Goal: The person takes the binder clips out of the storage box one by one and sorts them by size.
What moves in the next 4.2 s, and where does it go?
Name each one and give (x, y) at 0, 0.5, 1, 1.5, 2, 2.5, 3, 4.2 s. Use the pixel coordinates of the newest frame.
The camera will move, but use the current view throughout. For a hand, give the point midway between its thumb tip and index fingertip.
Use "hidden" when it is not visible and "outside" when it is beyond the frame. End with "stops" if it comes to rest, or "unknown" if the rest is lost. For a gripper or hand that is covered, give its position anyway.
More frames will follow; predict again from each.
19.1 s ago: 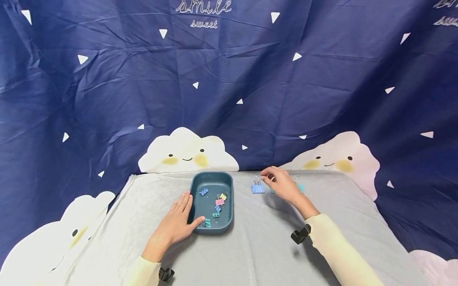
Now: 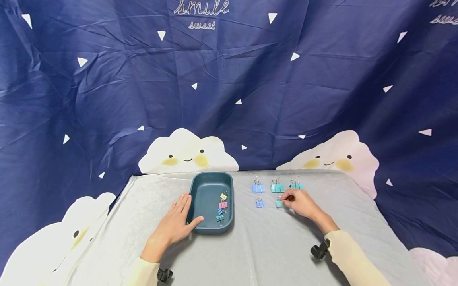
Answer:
right hand: (287, 202) (287, 203) (287, 203) (287, 201) (290, 198) (287, 194) (275, 189) (237, 187)

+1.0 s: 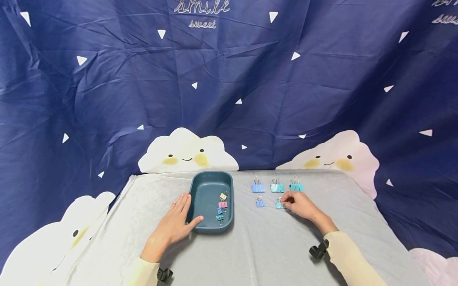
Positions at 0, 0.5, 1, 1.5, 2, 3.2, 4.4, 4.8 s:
right hand: (287, 203) (287, 201) (290, 198) (287, 194) (275, 188) (237, 187) (223, 202) (228, 206)

